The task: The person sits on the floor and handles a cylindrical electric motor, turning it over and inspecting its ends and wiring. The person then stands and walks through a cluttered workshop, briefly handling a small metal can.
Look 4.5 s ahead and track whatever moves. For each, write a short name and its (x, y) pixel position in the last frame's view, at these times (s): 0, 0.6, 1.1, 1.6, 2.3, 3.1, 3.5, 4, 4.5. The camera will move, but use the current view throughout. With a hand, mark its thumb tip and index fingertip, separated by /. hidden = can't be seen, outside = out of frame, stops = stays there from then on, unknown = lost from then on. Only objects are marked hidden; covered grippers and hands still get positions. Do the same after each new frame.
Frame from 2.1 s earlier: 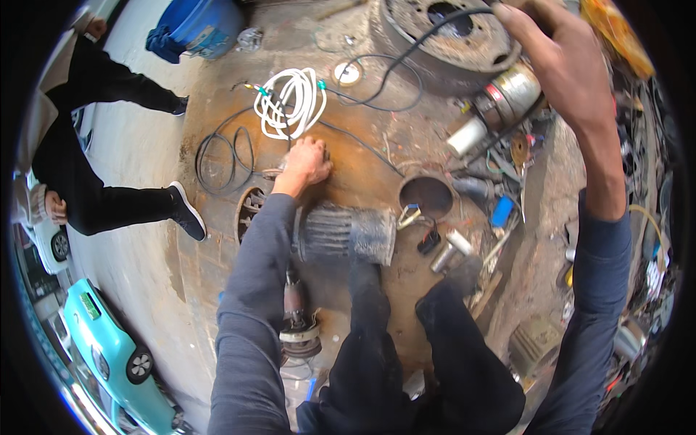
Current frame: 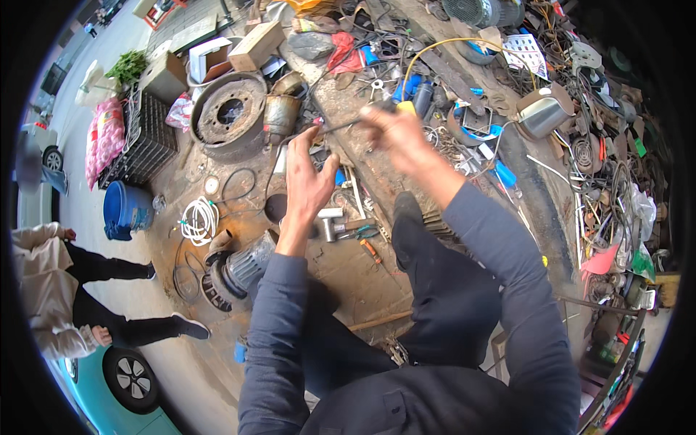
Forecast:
black power cable with plug: (281, 147) (338, 144) (286, 121) (365, 128) (321, 122) (312, 121) (308, 126) stops
yellow power strip: (407, 110) (407, 110) (407, 110) (407, 110) (406, 125) (382, 132) stops
left hand: (331, 155)/(316, 130) (333, 151)/(331, 145) (361, 94)/(360, 92) (300, 58)/(295, 60) (415, 115)/(401, 115) (388, 116)/(395, 112) (378, 113)/(393, 112) (380, 114)/(394, 109) (380, 117)/(391, 117)
right hand: (364, 109)/(366, 114) (354, 135)/(366, 129) (377, 98)/(382, 84) (377, 70)/(382, 69) (420, 98)/(425, 91) (406, 122)/(410, 123) stops

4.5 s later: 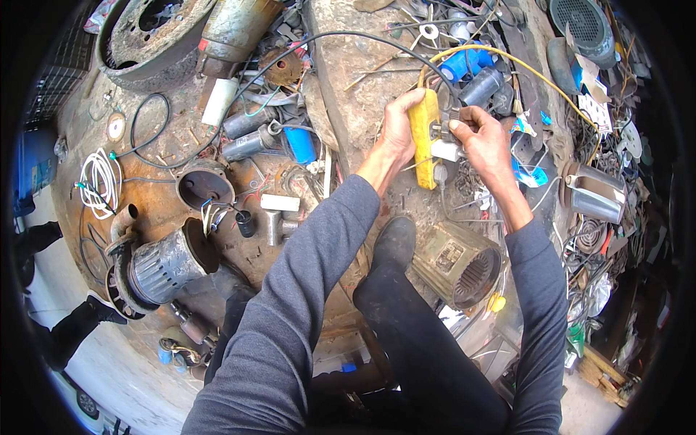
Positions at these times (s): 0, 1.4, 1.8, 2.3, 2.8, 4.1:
black power cable with plug: (277, 60) (273, 70) (261, 89) (343, 30) (273, 61) (293, 30)
yellow power strip: (425, 138) (424, 142) (430, 151) (435, 154) (456, 132) (447, 159)
left hand: (418, 88)/(433, 96) (420, 90)/(435, 98) (428, 89)/(428, 104) (441, 87)/(430, 100) (451, 77)/(458, 85) (189, 219)/(193, 184)
right hand: (452, 125)/(456, 118) (452, 120)/(455, 118) (470, 115)/(472, 111) (499, 89)/(500, 81) (476, 78)/(478, 78) (462, 147)/(462, 133)

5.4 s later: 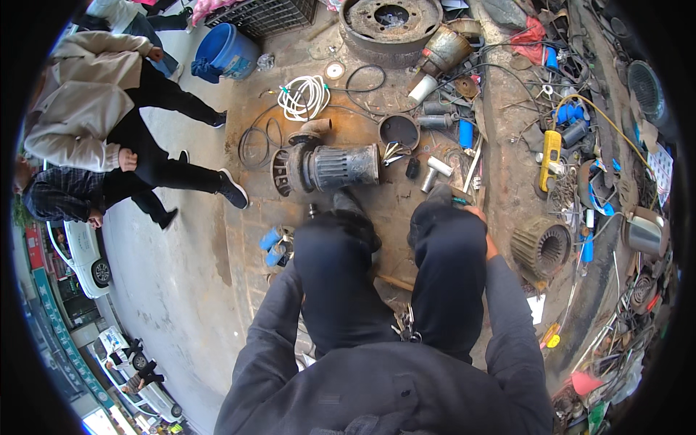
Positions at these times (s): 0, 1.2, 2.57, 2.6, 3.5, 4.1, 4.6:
cylindrical ribbed pump motor: (332, 166) (332, 166) (336, 169) (336, 170) (341, 177) (340, 177) (346, 175)
round metal motor end cap: (398, 132) (398, 132) (398, 132) (398, 132) (406, 142) (432, 152) (432, 152)
small black cylindrical capacitor: (413, 167) (413, 169) (400, 132) stops
left hand: (320, 236)/(317, 234) (370, 205)/(373, 206) (355, 184)/(366, 188) (354, 183)/(365, 186) (359, 193)/(369, 187) (354, 190)/(363, 177) (361, 195)/(374, 184)
right hand: (457, 213)/(459, 213) (412, 177)/(422, 166) (401, 147)/(402, 141) (394, 148)/(394, 142) (377, 123)/(381, 122) (352, 152)/(373, 156) (369, 153)/(387, 160)

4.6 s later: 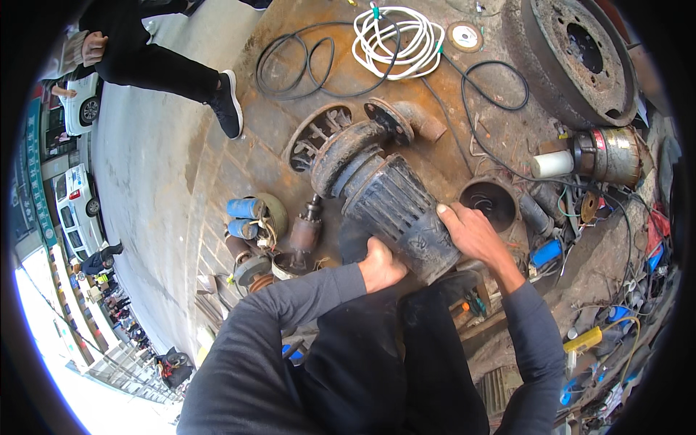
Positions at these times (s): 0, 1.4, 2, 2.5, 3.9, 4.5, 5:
cylindrical ribbed pump motor: (389, 201) (378, 185) (313, 178) (310, 170) stops
round metal motor end cap: (488, 206) (488, 206) (488, 206) (488, 206) (438, 134) (427, 96) (443, 76)
small black cylindrical capacitor: (497, 205) (497, 205) (497, 205) (497, 205) (497, 205) (357, 91) (390, 70)
left hand: (389, 225)/(412, 221) (394, 242)/(436, 243) (304, 192)/(328, 190) (255, 213)/(265, 206) (251, 171)/(233, 135) (238, 138)/(254, 96) (262, 120)/(279, 85)
right hand: (441, 205)/(453, 218) (385, 150)/(436, 168) (259, 119)/(278, 114) (414, 98)/(451, 121) (484, 149)/(442, 122) (437, 63)/(387, 81) (455, 53)/(382, 61)

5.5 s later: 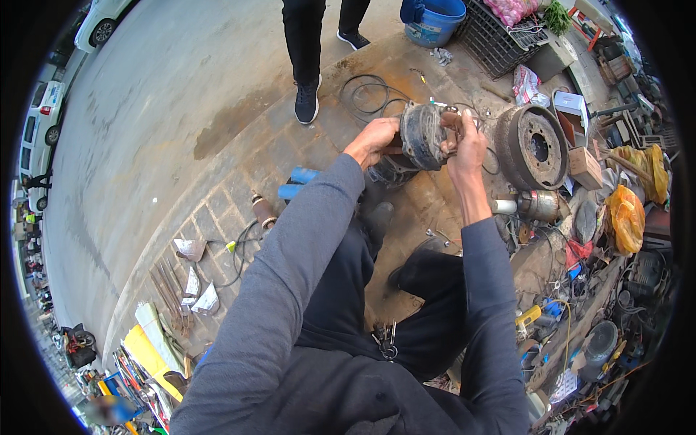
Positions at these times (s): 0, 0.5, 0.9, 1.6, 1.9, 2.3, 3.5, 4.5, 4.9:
cylindrical ribbed pump motor: (394, 169) (394, 169) (394, 169) (394, 169) (394, 169) (394, 169) (394, 169) (395, 148) (391, 148)
round metal motor end cap: (424, 136) (411, 134) (407, 136) (404, 138) (412, 133) (410, 132) (410, 137) (377, 124) (353, 111)
left hand: (408, 122)/(414, 125) (391, 120)/(391, 133) (376, 126)/(365, 129) (381, 121)/(383, 121) (380, 122)/(379, 122) (377, 126)/(378, 126) (379, 140)/(383, 104) (417, 150)/(379, 92) (396, 126)/(378, 92)
right hand: (467, 112)/(446, 116) (434, 104)/(424, 112) (418, 110)/(416, 116) (418, 118)/(412, 122) (432, 151)/(446, 114) (424, 142)/(432, 113) (454, 163)/(455, 139) (428, 164)/(435, 142) (430, 165)/(430, 150)

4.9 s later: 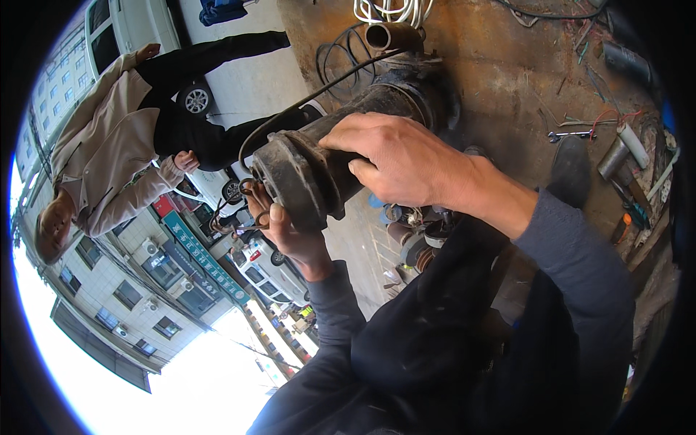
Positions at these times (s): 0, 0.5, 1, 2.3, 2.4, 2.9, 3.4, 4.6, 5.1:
cylindrical ribbed pump motor: (375, 120) (381, 107) (374, 108) (366, 128) (367, 127) (372, 129) (377, 125) (368, 141) (370, 126)
round metal motor end cap: (288, 183) (266, 192) (254, 196) (242, 197) (243, 197) (245, 201) (240, 199) (290, 195) (292, 189)
left hand: (272, 208)/(254, 179) (287, 202)/(234, 214) (241, 225)/(234, 199) (261, 226)/(231, 215) (290, 209)/(231, 222) (293, 220)/(231, 229) (250, 233)/(226, 229) (297, 221)/(247, 214) (292, 224)/(252, 199)
right hand: (359, 158)/(336, 143) (353, 145)/(329, 137) (315, 167)/(302, 149) (290, 189)/(268, 163) (293, 184)/(273, 163) (286, 175)/(280, 159) (288, 185)/(283, 173) (347, 162)/(325, 129) (342, 183)/(315, 136)

